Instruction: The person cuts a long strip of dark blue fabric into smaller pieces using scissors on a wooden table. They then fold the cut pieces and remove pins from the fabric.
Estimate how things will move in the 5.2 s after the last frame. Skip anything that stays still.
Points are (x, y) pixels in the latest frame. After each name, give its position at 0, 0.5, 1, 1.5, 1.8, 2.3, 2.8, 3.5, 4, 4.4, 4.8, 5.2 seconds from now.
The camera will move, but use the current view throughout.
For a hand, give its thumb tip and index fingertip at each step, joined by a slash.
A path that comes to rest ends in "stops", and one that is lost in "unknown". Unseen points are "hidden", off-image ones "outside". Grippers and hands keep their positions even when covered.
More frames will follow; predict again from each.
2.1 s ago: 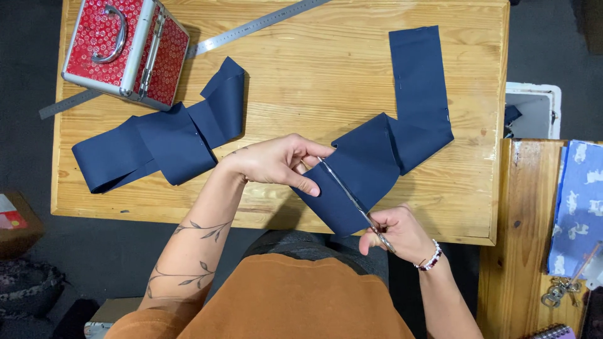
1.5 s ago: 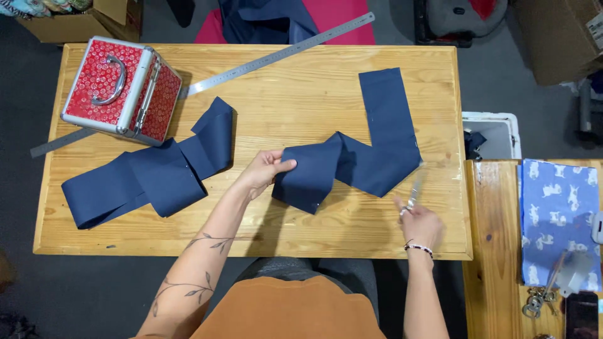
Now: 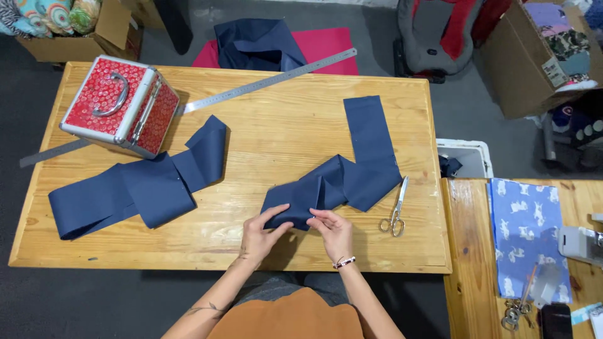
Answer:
left hand: (293, 225)/(288, 205) (306, 235)/(307, 229) (313, 288)/(302, 277) (334, 259)/(326, 260) (346, 255)/(338, 253) (340, 253)/(334, 251) (319, 221)/(316, 214) (298, 227)/(313, 218) (309, 225)/(309, 211) (332, 184)/(330, 174) (333, 182)/(326, 164) (326, 188)/(317, 173)
right hand: (308, 221)/(310, 211) (327, 224)/(327, 225) (346, 236)/(350, 231) (352, 250)/(352, 246) (350, 260)/(352, 257) (347, 255)/(348, 254) (340, 235)/(343, 231) (317, 219)/(314, 215) (345, 194)/(341, 188) (355, 228)/(354, 223) (349, 193)/(358, 177) (335, 198)/(337, 192)

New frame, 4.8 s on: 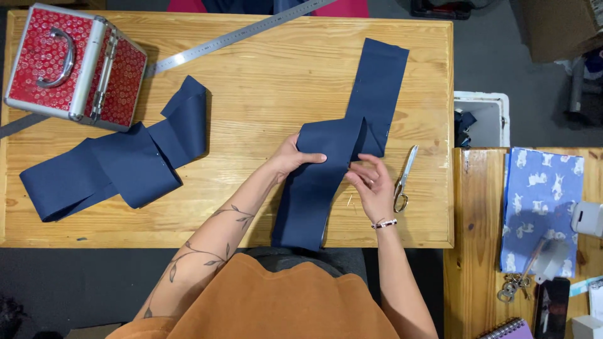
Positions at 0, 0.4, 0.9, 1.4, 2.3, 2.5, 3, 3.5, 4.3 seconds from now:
dark blue fabric strip: (344, 146) (337, 149) (339, 152) (341, 151) (329, 147) (328, 141) (320, 144) (319, 147) (325, 145)
left hand: (328, 161)/(322, 138) (320, 170)/(310, 150) (318, 186)/(312, 151) (291, 211)/(291, 209) (293, 178)/(291, 162) (294, 176)/(292, 156) (259, 224)/(254, 209) (256, 177)/(259, 173) (347, 150)/(355, 129)
right hand: (346, 174)/(358, 155) (331, 178)/(333, 171) (376, 177)/(376, 175) (359, 191)/(362, 188) (294, 172)/(294, 168) (298, 168)/(298, 165) (315, 159)/(313, 161) (307, 162)/(308, 163) (355, 142)/(356, 140)

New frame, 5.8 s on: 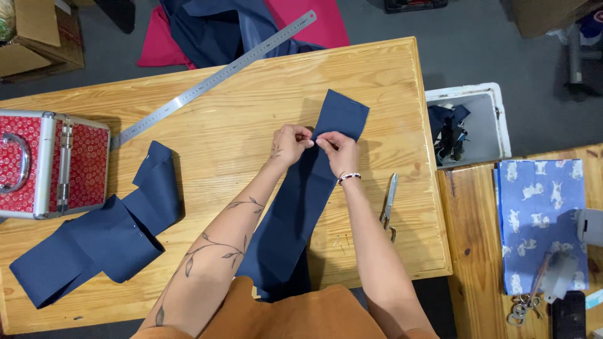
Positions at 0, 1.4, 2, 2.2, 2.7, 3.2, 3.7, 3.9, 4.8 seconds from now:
dark blue fabric strip: (306, 188) (294, 201) (284, 186) (284, 186) (284, 186) (284, 186) (279, 203) (278, 203) (278, 140)
left hand: (313, 143)/(312, 137) (338, 133)/(341, 128) (325, 191)/(320, 181) (328, 238)/(337, 226) (334, 240)/(344, 233) (342, 251)/(342, 233) (263, 279)/(252, 256) (258, 311)/(232, 260) (277, 247)/(264, 228)
right hand: (318, 139)/(319, 136) (347, 138)/(348, 137) (353, 235)/(353, 238) (355, 233)/(350, 237) (349, 234)/(350, 228) (347, 238)/(345, 231) (308, 260)/(309, 246) (291, 268)/(287, 243) (281, 155)/(286, 146)

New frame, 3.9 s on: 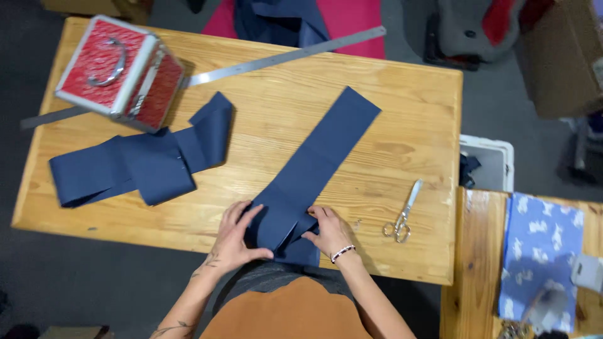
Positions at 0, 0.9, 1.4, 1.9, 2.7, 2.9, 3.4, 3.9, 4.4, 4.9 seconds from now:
dark blue fabric strip: (309, 174) (320, 124) (368, 126) (370, 120) stops
dark blue fabric strip: hidden (287, 221) (243, 185) (155, 229) outside outside (133, 167) (250, 170) (243, 158) (243, 158)
layered dark blue fabric strip: (148, 163) (148, 163) (148, 163) (148, 163) (148, 163) (148, 163) (148, 163) (148, 163) (136, 159) (131, 161)
left hand: (274, 256)/(262, 204) (302, 208)/(291, 193) (167, 244)/(165, 232) (125, 261)/(114, 233) (4, 218)/outside (2, 207)/outside (160, 275)/(184, 237) (226, 211)/(219, 199) (170, 182)/(149, 148) (157, 189)/(164, 180)
right hand: (306, 235)/(307, 211) (322, 134)/(327, 129) (385, 121)/(395, 124) (236, 192)/(225, 226) outside outside (142, 23)/(164, 38) (281, 105)/(291, 94) (175, 170)/(174, 158) (211, 166)/(213, 165)

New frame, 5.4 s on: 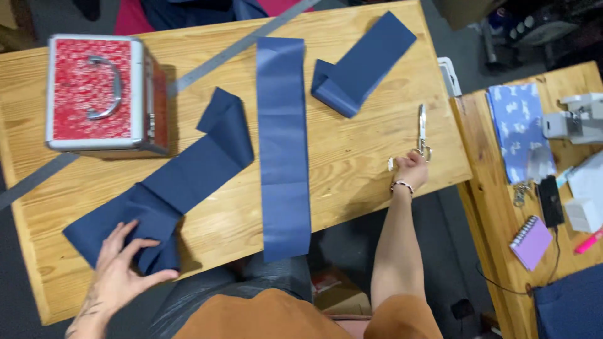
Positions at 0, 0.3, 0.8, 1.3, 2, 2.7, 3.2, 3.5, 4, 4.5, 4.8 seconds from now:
layered dark blue fabric strip: (165, 193) (160, 198) (156, 208) (155, 207) (166, 203) (188, 193) (168, 204) (173, 200) (168, 196) (205, 189) (217, 188)
left hand: (172, 276)/(156, 246) (152, 247)/(127, 232) (148, 249)/(133, 236) (147, 204)/(144, 196) (154, 210)/(149, 205) (196, 183)/(189, 163) (187, 181)/(187, 177) (180, 180)/(186, 178) (262, 135)/(260, 130) (283, 156)/(284, 150) (296, 155)/(294, 151)
right hand: (401, 160)/(406, 154) (393, 158)/(404, 152) (174, 225)/(175, 210) (142, 207)/(144, 196) (182, 176)/(180, 178) (207, 168)/(208, 167) (193, 178)/(194, 174) (230, 165)/(232, 162) (279, 161)/(281, 159) (290, 151)/(289, 148) (303, 148)/(303, 145)

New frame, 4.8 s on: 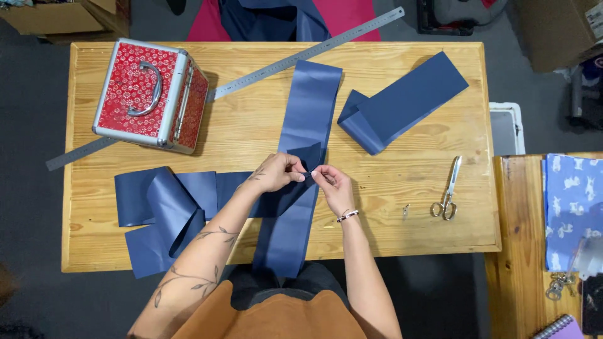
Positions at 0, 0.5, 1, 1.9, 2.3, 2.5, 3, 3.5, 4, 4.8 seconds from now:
layered dark blue fabric strip: (217, 196) (223, 202) (225, 198) (233, 197) (232, 193) (232, 194) (233, 194) (264, 164) (283, 162) (275, 160)
left hand: (304, 180)/(304, 175) (298, 159)/(289, 164) (305, 158)/(304, 157) (329, 152)/(329, 137) (288, 169)/(284, 151) (259, 189)/(257, 174) (209, 221)/(164, 204) (109, 220)/(88, 199) (274, 196)/(244, 158) (249, 179)/(251, 178)
right hand: (314, 174)/(316, 171) (298, 190)/(299, 187) (310, 172)/(310, 171) (399, 224)/(399, 223) (407, 211)/(410, 212) (408, 206)/(413, 209) (329, 181)/(353, 167) (446, 121)/(464, 111) (328, 159)/(340, 143) (275, 151)/(278, 144)

